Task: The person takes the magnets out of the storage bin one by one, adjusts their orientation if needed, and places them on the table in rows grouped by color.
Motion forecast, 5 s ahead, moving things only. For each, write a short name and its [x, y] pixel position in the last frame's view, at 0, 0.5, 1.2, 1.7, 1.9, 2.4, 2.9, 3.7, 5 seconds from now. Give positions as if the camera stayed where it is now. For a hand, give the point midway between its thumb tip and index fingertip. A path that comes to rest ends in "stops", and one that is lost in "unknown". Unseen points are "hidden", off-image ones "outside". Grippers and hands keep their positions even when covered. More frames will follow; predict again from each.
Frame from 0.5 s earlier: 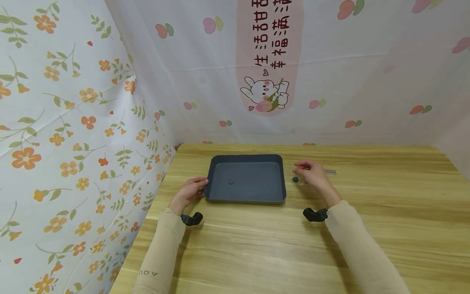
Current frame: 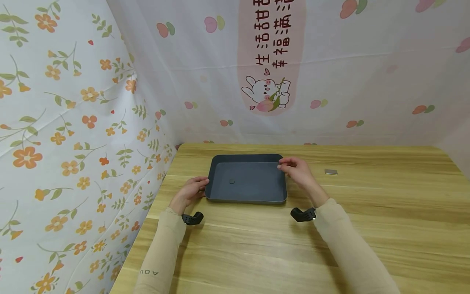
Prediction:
right hand: [282, 165] [264, 172] [242, 181] [234, 184] [233, 184] [233, 184] [233, 185] [233, 185] [237, 189]

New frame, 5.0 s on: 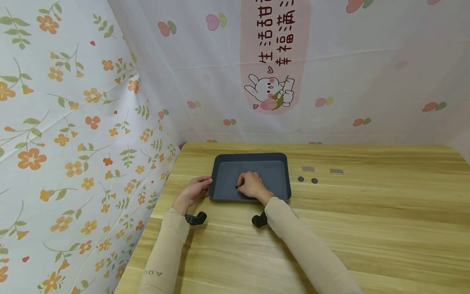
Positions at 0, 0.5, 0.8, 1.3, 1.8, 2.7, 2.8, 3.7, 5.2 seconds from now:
round dark gray magnet: [237, 187] [238, 187] [238, 187] [239, 186] [241, 184] [250, 180] [251, 179] [266, 167] [296, 162]
right hand: [240, 189] [239, 189] [239, 189] [240, 188] [242, 186] [252, 182] [253, 181] [267, 169] [296, 162]

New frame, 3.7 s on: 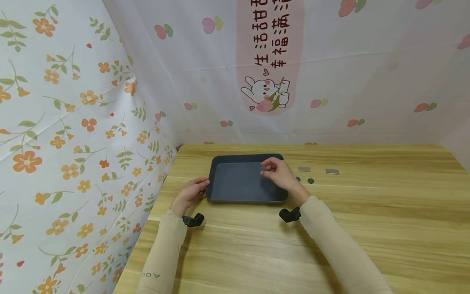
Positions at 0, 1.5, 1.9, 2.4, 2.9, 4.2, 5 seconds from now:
round dark gray magnet: [263, 168] [292, 162] [307, 162] [318, 161] [326, 164] [334, 177] [334, 181]
right hand: [264, 170] [292, 163] [307, 163] [318, 161] [326, 163] [335, 178] [334, 183]

